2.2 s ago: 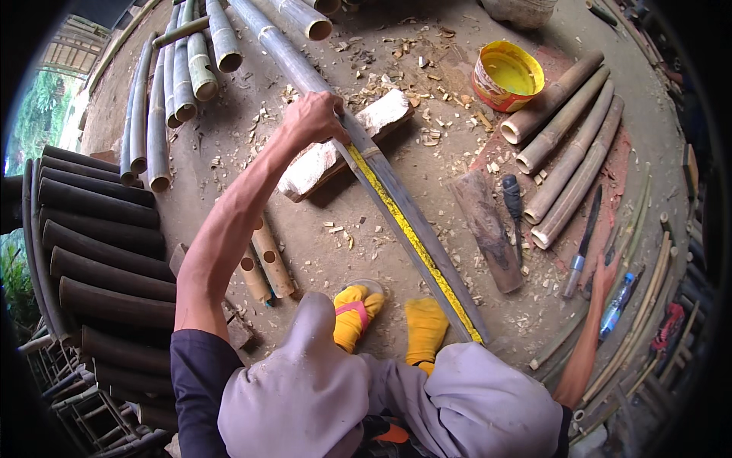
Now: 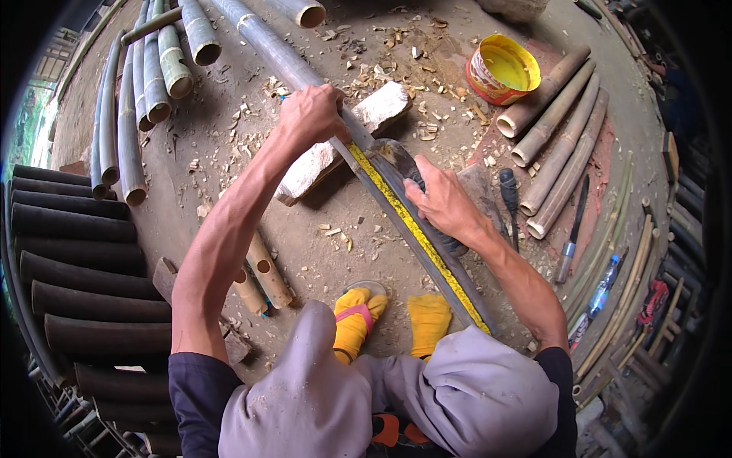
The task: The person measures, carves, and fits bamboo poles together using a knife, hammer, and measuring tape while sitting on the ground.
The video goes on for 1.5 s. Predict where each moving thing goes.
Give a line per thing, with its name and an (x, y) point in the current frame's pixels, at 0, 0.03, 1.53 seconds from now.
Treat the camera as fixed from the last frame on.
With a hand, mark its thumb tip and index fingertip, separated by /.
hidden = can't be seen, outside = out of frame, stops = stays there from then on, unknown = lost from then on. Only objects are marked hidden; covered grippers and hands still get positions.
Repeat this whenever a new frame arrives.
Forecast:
curved knife with dark handle: (406, 167) (406, 167) (544, 122)
left hand: (343, 139)/(333, 113) (343, 139)/(333, 114) (337, 158)/(326, 138)
right hand: (409, 183)/(419, 179) (408, 183)/(418, 179) (540, 142)/(549, 120)

